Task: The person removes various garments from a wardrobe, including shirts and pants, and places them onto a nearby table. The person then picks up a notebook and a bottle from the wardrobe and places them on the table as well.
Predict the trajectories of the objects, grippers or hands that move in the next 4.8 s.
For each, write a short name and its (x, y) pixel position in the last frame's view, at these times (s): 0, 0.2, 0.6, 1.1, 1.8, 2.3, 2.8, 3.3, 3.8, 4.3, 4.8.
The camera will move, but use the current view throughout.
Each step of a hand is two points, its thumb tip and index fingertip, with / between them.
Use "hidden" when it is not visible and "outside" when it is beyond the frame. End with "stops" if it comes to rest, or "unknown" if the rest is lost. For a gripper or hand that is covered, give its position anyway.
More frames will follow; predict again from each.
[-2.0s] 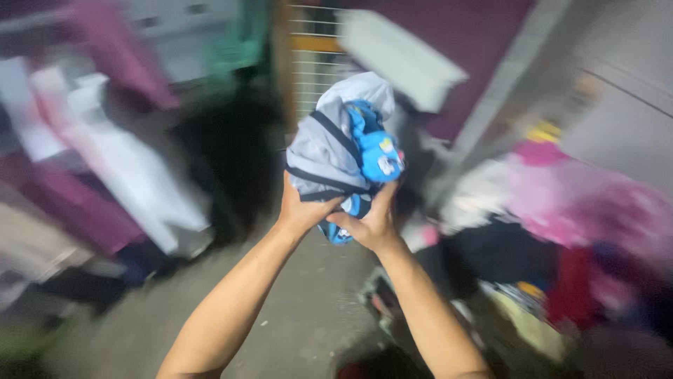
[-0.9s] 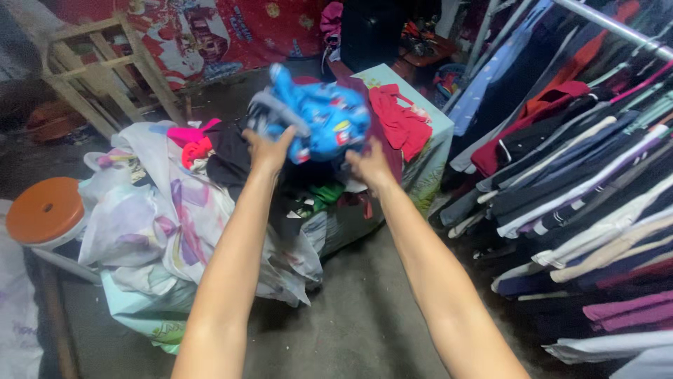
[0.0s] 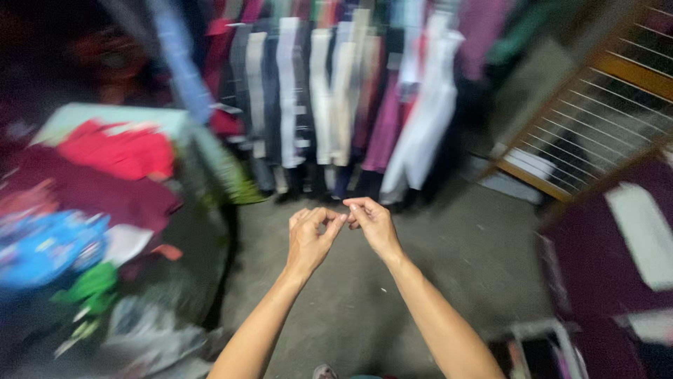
left hand: (344, 219)/(337, 221) (423, 231)/(408, 240) (572, 290)/(535, 291) outside outside outside outside outside outside outside outside
right hand: (353, 206)/(346, 203) (431, 215)/(422, 212) (580, 277)/(570, 267) outside outside outside outside outside outside outside outside

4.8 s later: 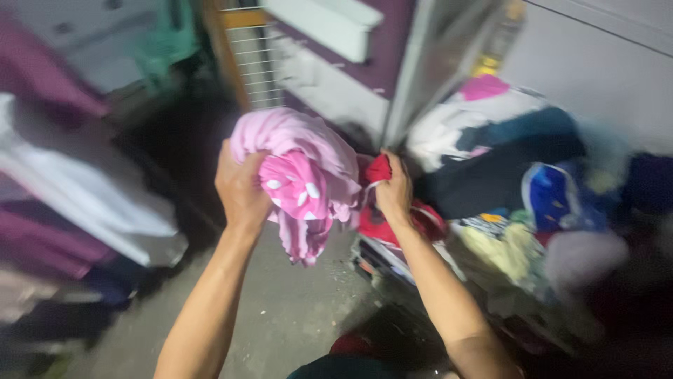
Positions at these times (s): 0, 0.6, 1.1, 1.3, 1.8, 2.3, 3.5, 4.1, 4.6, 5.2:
pink and polka-dot clothes bundle: (298, 177) outside hidden hidden hidden hidden hidden hidden hidden hidden
red garment with white trim: (391, 211) (125, 229) outside hidden hidden hidden hidden hidden hidden hidden
light blue notebook: (605, 142) (605, 142) (605, 142) (605, 142) (605, 142) (605, 142) (605, 142) (605, 142) (605, 142) (633, 146)
left hand: (283, 167)/(269, 153) outside unknown
right hand: (385, 172)/(385, 148) (105, 219)/(110, 215) outside unknown

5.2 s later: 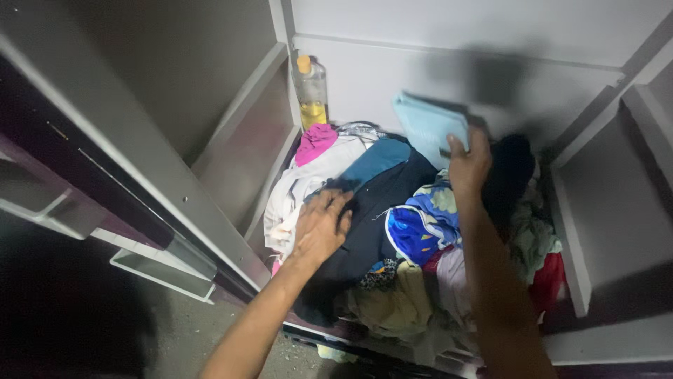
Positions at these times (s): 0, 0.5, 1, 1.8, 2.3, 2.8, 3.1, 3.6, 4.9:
light blue notebook: (431, 128) (320, 168) (267, 190) (122, 341) outside hidden hidden hidden hidden
clear bottle with orange cap: (310, 93) (310, 93) (314, 85) (249, 220) outside hidden hidden hidden hidden
left hand: (347, 213)/(350, 193) (308, 173)/(278, 150) (259, 190)/(239, 193) outside outside unknown
right hand: (449, 138)/(462, 128) (356, 124)/(356, 112) (301, 95)/(308, 51) (242, 210)/(266, 178) outside unknown

